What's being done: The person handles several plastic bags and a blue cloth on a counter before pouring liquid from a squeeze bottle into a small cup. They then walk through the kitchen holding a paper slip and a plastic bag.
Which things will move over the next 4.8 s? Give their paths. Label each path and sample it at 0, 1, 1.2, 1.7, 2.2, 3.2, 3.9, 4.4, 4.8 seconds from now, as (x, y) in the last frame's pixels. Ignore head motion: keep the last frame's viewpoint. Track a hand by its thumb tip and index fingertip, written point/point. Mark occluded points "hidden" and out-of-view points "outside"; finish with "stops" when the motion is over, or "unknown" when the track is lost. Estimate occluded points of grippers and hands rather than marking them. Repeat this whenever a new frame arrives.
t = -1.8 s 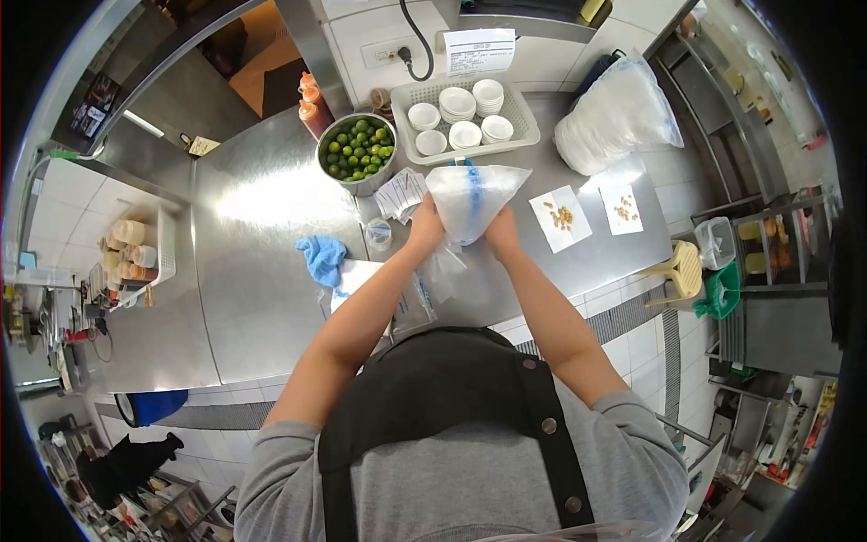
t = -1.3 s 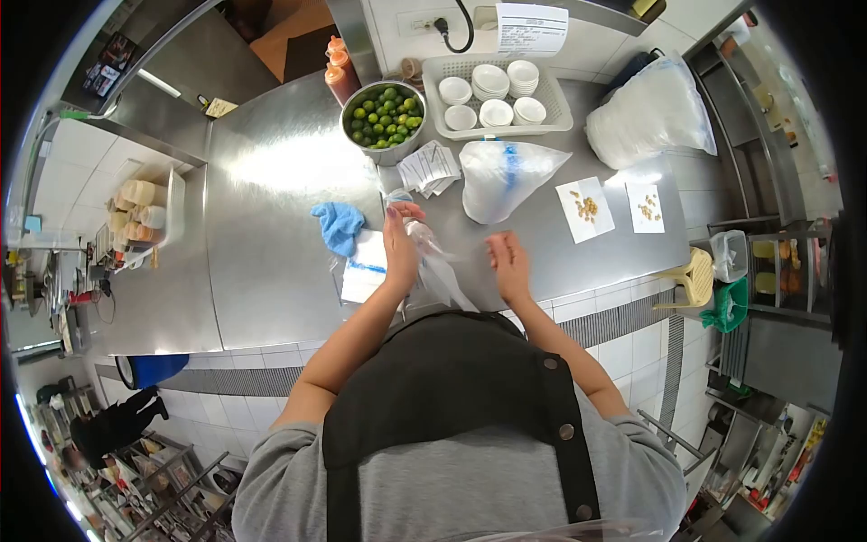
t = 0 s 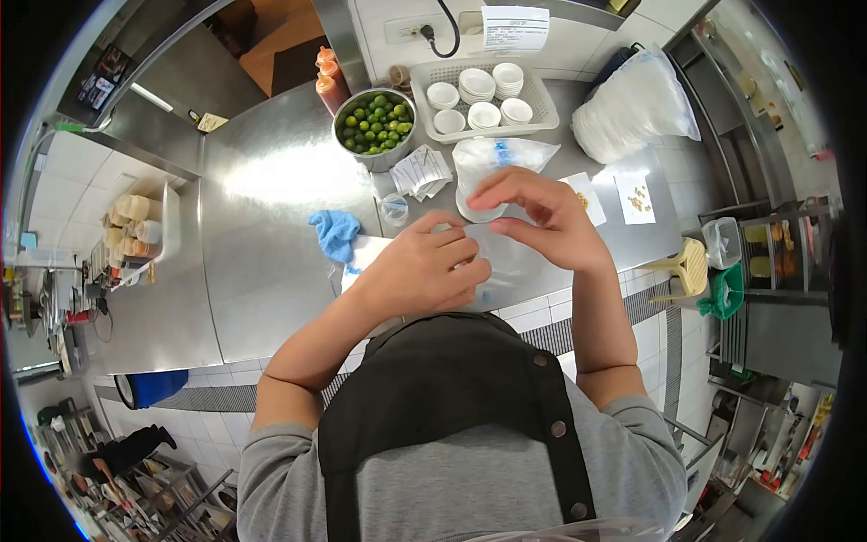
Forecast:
clear plastic bag with blue print: (499, 264) (515, 212) (518, 180) (486, 172) (475, 160) stops
clear plastic bag with blue print: (360, 260) (360, 260) (360, 260) (360, 260) (365, 274) (372, 233) (370, 236) (333, 242) (362, 230)
left hand: (465, 277)/(471, 273) (473, 145)/(469, 140) (462, 154)/(465, 155) (456, 185)/(460, 190) (393, 270)/(384, 264) (326, 224)/(323, 194) (367, 238)/(345, 204) (250, 228)/(244, 224) (321, 229)/(316, 207)
right hand: (488, 231)/(482, 212) (538, 138)/(542, 136) (506, 179)/(503, 168) (497, 185)/(496, 177) (446, 263)/(447, 258) (412, 239)/(417, 217) (419, 194)/(421, 189) (432, 183)/(423, 184) (427, 189)/(426, 202)

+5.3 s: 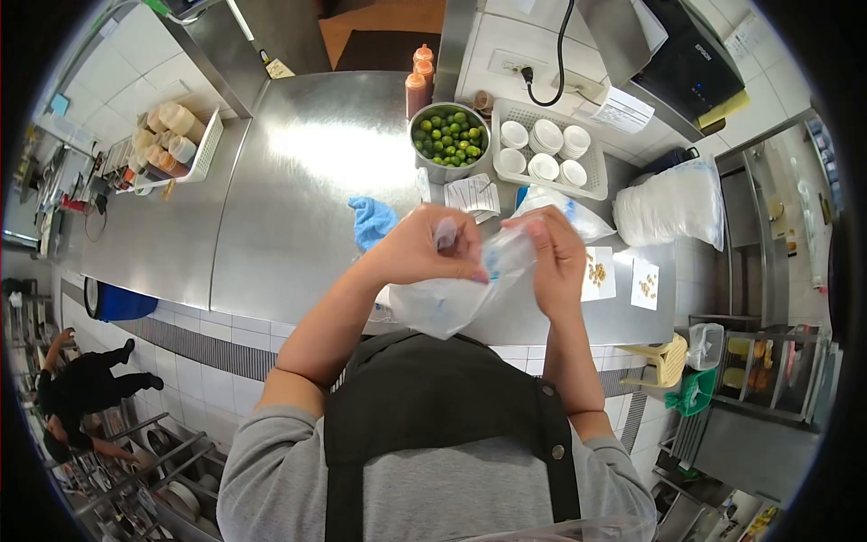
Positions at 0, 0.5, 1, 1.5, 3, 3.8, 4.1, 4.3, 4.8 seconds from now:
clear plastic bag with blue print: (467, 285) (516, 286) (528, 285) (556, 248) (569, 225) stops
clear plastic bag with blue print: hidden hidden hidden hidden (489, 293) (435, 237) (431, 241) (457, 260) (461, 245)
left hand: (477, 278)/(476, 258) (463, 250)/(468, 243) (522, 242)/(515, 247) (555, 204)/(552, 204) (444, 199)/(473, 213) (417, 229)/(404, 191) (389, 214)/(382, 202) (364, 202)/(353, 185) (453, 257)/(475, 228)
right hand: (532, 223)/(519, 231) (592, 223)/(565, 212) (621, 249)/(611, 237) (605, 232)/(605, 237) (523, 277)/(519, 278) (470, 236)/(476, 190) (481, 212)/(481, 213) (478, 224)/(479, 225) (459, 243)/(467, 240)

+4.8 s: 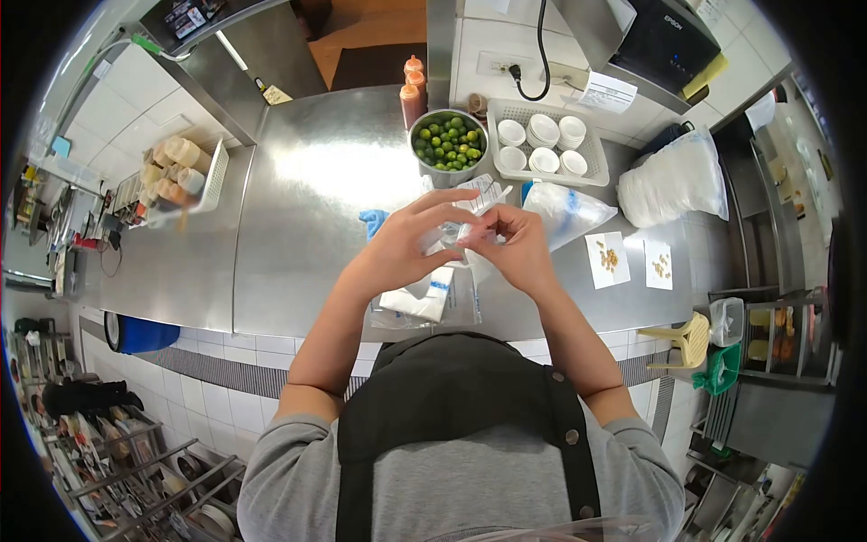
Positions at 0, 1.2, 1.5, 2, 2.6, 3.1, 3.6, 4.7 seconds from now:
clear plastic bag with blue print: (467, 241) (561, 293) (575, 275) (566, 247) (540, 226) (564, 216) stops
clear plastic bag with blue print: hidden hidden hidden hidden (510, 279) (503, 275) (473, 272) (489, 239)
left hand: (461, 254)/(477, 223) (524, 269)/(518, 261) (550, 224)/(546, 225) (544, 188)/(543, 188) (513, 219)/(515, 220) (475, 211)/(483, 216) (457, 219)/(454, 209) (474, 236)/(463, 241)
right hand: (466, 241)/(473, 237) (570, 255)/(590, 267) (607, 241)/(607, 244) (596, 200)/(596, 202) (540, 238)/(542, 226) (567, 262)/(566, 263) (489, 280)/(493, 277) (488, 265)/(487, 237)

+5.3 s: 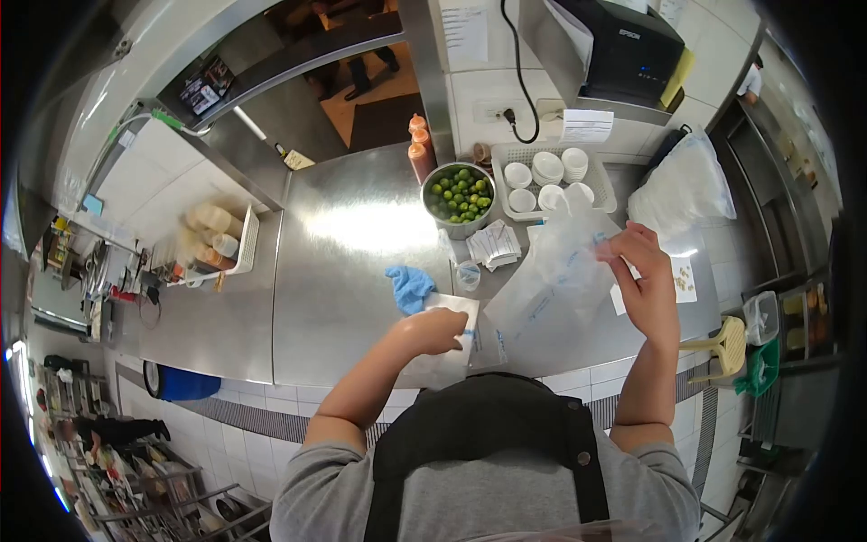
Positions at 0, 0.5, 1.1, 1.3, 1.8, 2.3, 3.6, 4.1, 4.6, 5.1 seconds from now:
clear plastic bag with blue print: (558, 271) (571, 318) (572, 275) (569, 267) (548, 260) stops
clear plastic bag with blue print: (451, 332) hidden hidden hidden hidden (519, 309) (199, 448) (217, 449) (224, 443) (203, 424)
printed paper slip: hidden hidden hidden hidden outside outside (193, 435) (148, 403) (109, 303) (109, 171)
printed paper slip: hidden hidden hidden hidden hidden hidden (169, 414) (191, 450) (223, 429) (195, 430)
left hand: (468, 343)/(468, 326) (526, 314)/(524, 291) (555, 224)/(552, 222) (533, 239)/(533, 239) (526, 254)/(529, 254) (493, 252)/(503, 256) (163, 420)/(174, 408) (190, 452)/(197, 445) (219, 443)/(221, 435) (190, 430)/(195, 429)
right hand: (610, 266)/(601, 257) (589, 308)/(585, 304) (596, 242)/(599, 240) (578, 259)/(579, 251) (562, 270)/(559, 266) outside (184, 433)/(173, 431) (146, 392)/(137, 388) (115, 291)/(110, 286) (119, 162)/(117, 161)

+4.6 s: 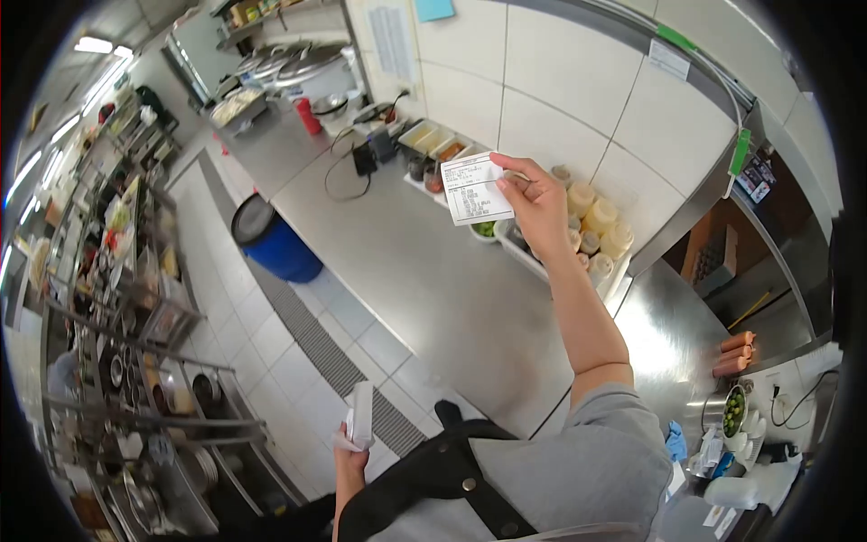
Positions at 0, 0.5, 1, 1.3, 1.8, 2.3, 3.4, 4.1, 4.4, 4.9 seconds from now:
clear plastic bag with blue print: (355, 434) (338, 389) (294, 378) (224, 296) (179, 247) (145, 250) (120, 263) (142, 258) (121, 262) (130, 271)
printed paper slip: (477, 188) (615, 38) (623, 40) stops
printed paper slip: (362, 412) (314, 381) (259, 341) (199, 268) (174, 227) (139, 250) (72, 216) hidden hidden hidden
left hand: (341, 423)/(350, 415) (305, 376)/(311, 378) (256, 340)/(262, 344) (202, 278)/(207, 279) (173, 234)/(176, 232) (140, 252)/(139, 254) (114, 272)/(115, 273) (134, 277)/(136, 278) (115, 274)/(117, 275) (126, 280)/(127, 282)
right hand: (500, 181)/(493, 159) (627, 51)/(621, 44) (501, 48)/(512, 29) (235, 243)/(233, 218) (182, 234)/(186, 225) (142, 241)/(143, 239) (75, 216)/(76, 215) (78, 245)/(77, 245) (118, 264)/(118, 268) (128, 279)/(129, 280)

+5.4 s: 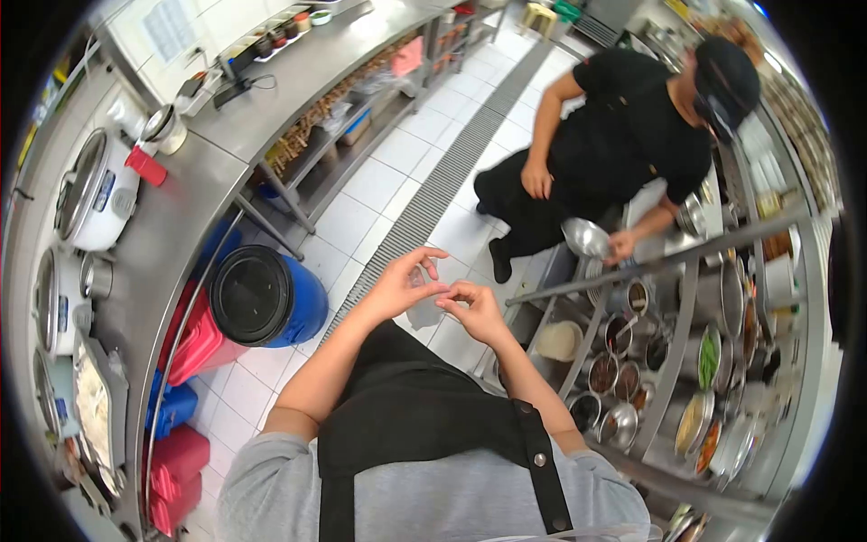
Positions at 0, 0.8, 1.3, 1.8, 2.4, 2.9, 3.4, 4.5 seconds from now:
clear plastic bag with blue print: (425, 304) (385, 57) (445, 28) outside outside outside outside (419, 2)
left hand: (440, 292)/(444, 261) (380, 61)/(378, 58) (451, 20)/(451, 19) outside outside outside outside (402, 1)/(400, 3)
right hand: (439, 304)/(440, 303) (399, 60)/(404, 59) (451, 24)/(453, 23) outside outside outside outside outside

